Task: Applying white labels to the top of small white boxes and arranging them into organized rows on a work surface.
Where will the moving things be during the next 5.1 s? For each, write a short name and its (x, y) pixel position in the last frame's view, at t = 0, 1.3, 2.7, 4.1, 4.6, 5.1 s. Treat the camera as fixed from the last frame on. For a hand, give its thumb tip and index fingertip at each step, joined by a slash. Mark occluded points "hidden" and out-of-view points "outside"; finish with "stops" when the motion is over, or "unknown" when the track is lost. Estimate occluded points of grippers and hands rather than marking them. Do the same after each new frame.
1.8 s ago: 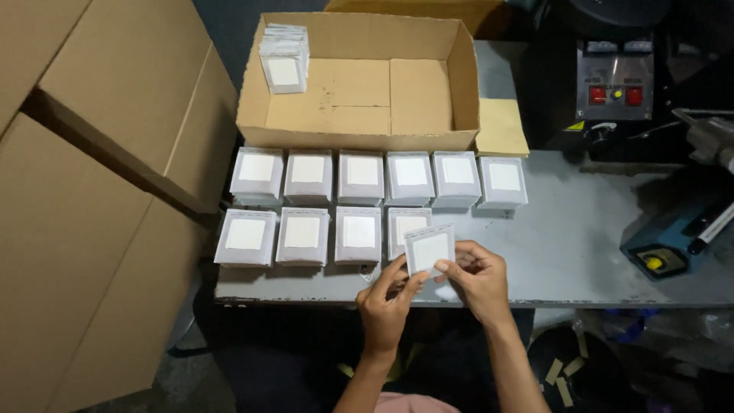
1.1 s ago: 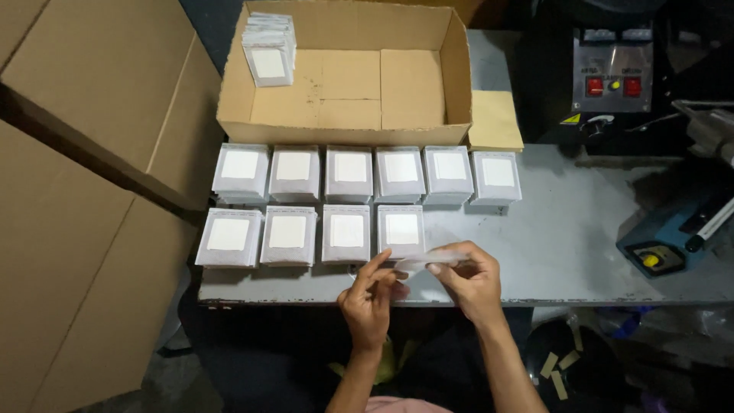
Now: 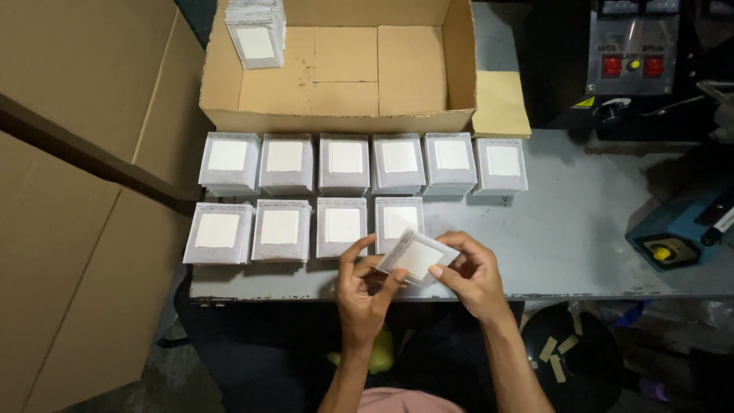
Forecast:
white sachet with square label: (417, 258) (414, 281) (422, 245) (403, 259) (429, 244) (410, 224)
left hand: (404, 273)/(374, 240) (398, 266)/(400, 276) (397, 269)/(401, 280) (380, 264)/(385, 271) (410, 277)/(402, 288) (392, 271)/(375, 238)
right hand: (432, 267)/(433, 248) (431, 259)/(421, 271) (438, 253)/(435, 234) (414, 282)/(419, 244) (446, 248)/(448, 241) (427, 228)/(433, 219)

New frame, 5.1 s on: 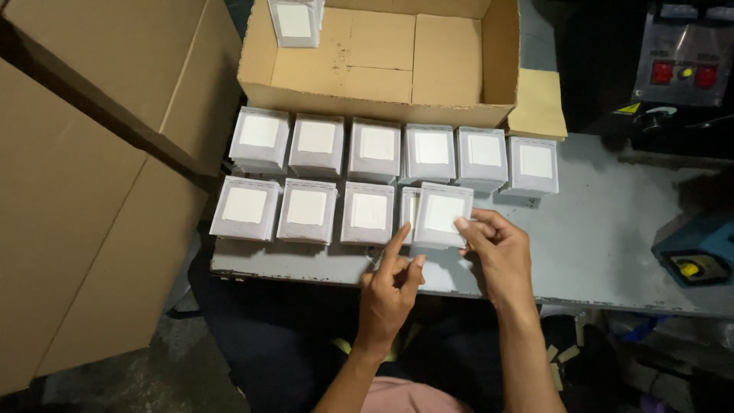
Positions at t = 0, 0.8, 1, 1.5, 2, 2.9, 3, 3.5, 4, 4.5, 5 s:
white sachet with square label: (443, 215) (427, 215) stops
left hand: (421, 260)/(406, 225) (426, 255)/(405, 217) (426, 253)/(404, 215) (426, 253)/(403, 214) (427, 252)/(401, 212) (410, 276)/(404, 249) (387, 263)/(386, 237) (288, 49)/(295, 30) (269, 12)/outside (277, 22)/(287, 5) (281, 24)/(289, 26)
right hand: (458, 221)/(463, 213) (442, 218)/(452, 203) (455, 216)/(457, 206) (450, 219)/(453, 209) (448, 219)/(452, 211) (519, 217)/(500, 236) (532, 214)/(513, 233) (442, 105)/(445, 113) (348, 35)/(344, 27) (325, 39)/(323, 22) (321, 35)/(315, 23)

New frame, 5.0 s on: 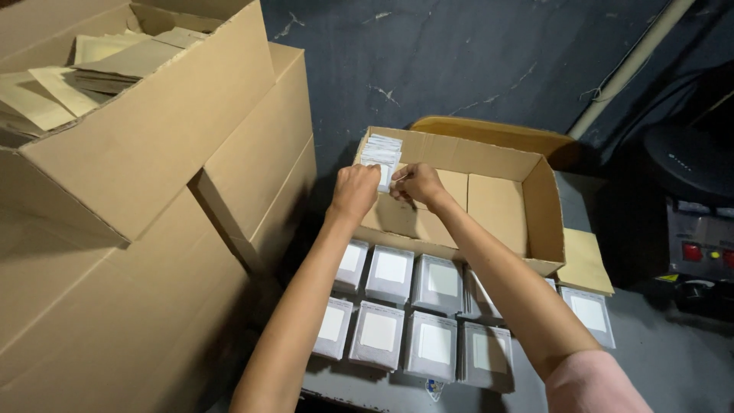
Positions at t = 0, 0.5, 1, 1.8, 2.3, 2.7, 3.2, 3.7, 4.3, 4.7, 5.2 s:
white sachet with square label: (382, 177) (383, 181) (435, 194) (508, 387) (518, 401) outside outside outside outside outside outside
left hand: (368, 180)/(373, 182) (370, 176)/(377, 180) (422, 166)/(413, 161) (509, 375)/(498, 379) outside/(489, 405) outside outside/(482, 407) (484, 412)/outside outside/(483, 406) (481, 408)/(478, 411) outside/(476, 394)
right hand: (397, 189)/(392, 181) (389, 181)/(390, 180) (449, 194)/(453, 196) (535, 360)/(523, 361) (522, 409)/outside outside outside/(522, 407) (507, 411)/(496, 411) outside/(492, 412) (508, 412)/(501, 411) outside/(504, 409)

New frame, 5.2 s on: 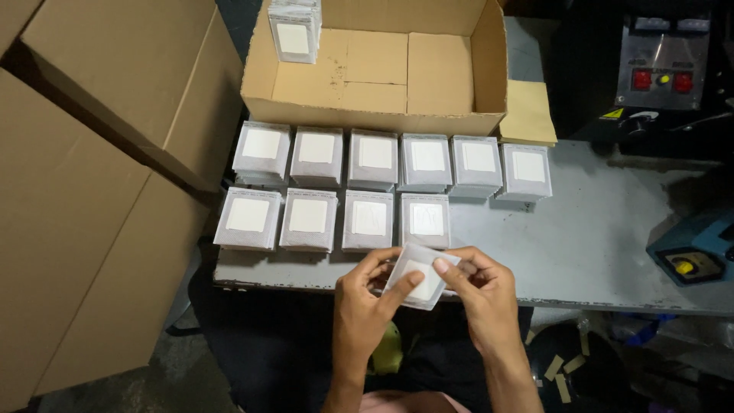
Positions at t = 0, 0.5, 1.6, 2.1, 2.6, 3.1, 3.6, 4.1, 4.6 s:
white sachet with square label: (421, 278) (432, 278) (419, 276) (422, 273) (434, 267) stops
left hand: (419, 276)/(407, 250) (426, 284)/(421, 271) (401, 267)/(385, 237) (417, 274)/(382, 236) (419, 277)/(389, 242) (421, 277)/(400, 256) (414, 272)/(397, 258) stops
right hand: (438, 264)/(437, 260) (448, 264)/(461, 234) (452, 271)/(464, 244) (447, 277)/(455, 243) (447, 277)/(458, 244) (452, 277)/(468, 256) (449, 277)/(468, 264) (442, 280)/(463, 266) (443, 277)/(468, 270)

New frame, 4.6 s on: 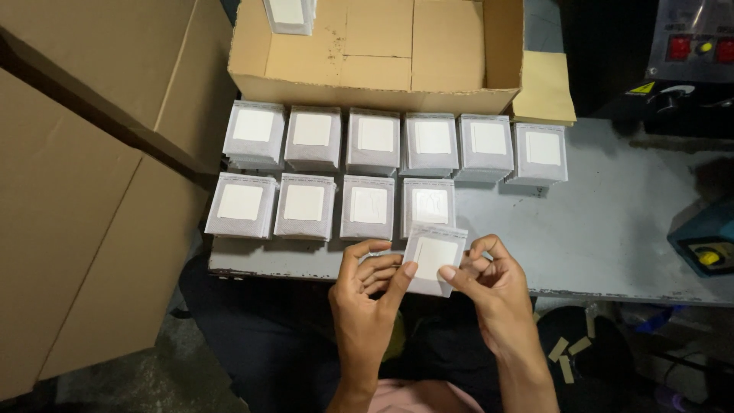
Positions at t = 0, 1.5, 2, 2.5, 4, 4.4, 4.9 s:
white sachet with square label: (434, 260) (432, 209) (433, 209) (431, 209) stops
left hand: (414, 266)/(389, 248) (430, 272)/(403, 225) (433, 270)/(399, 221) (431, 269)/(400, 219) (377, 231)/(358, 208) (346, 219)/(335, 209) (305, 205)/(297, 191)
right hand: (444, 269)/(472, 262) (449, 215)/(470, 206) (450, 218)/(460, 200) (445, 219)/(456, 199) (482, 210)/(479, 210) (480, 212)/(473, 214) (495, 197)/(486, 200)

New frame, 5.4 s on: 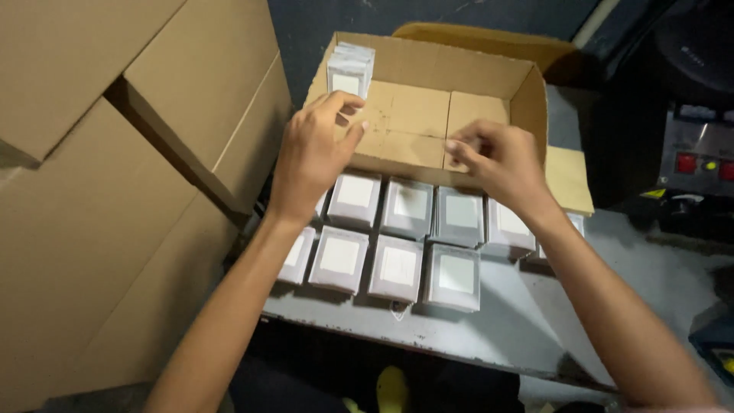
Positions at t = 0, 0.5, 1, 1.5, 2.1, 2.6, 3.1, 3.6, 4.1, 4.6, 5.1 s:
white sachet with square label: (345, 85) (345, 85) (349, 88) (349, 93) (393, 151) (447, 302) (455, 336) (471, 320) (471, 316) (481, 329) (484, 326)
left hand: (366, 125)/(365, 110) (330, 81)/(344, 68) (333, 96)/(337, 73) (331, 82)/(336, 56) (382, 129)/(377, 133) (434, 285)/(428, 292) (437, 314)/(439, 325) (465, 338)/(449, 323) (456, 334)/(458, 337) (471, 326)/(459, 339) (482, 345)/(461, 358)
right hand: (446, 145)/(450, 140) (389, 93)/(387, 84) (369, 85)/(368, 79) (360, 85)/(359, 80) (396, 135)/(404, 137) (469, 275)/(463, 289) (468, 326)/(465, 322) (470, 339)/(478, 315) (489, 323)/(489, 332) (479, 339)/(478, 328) (485, 343)/(483, 340)

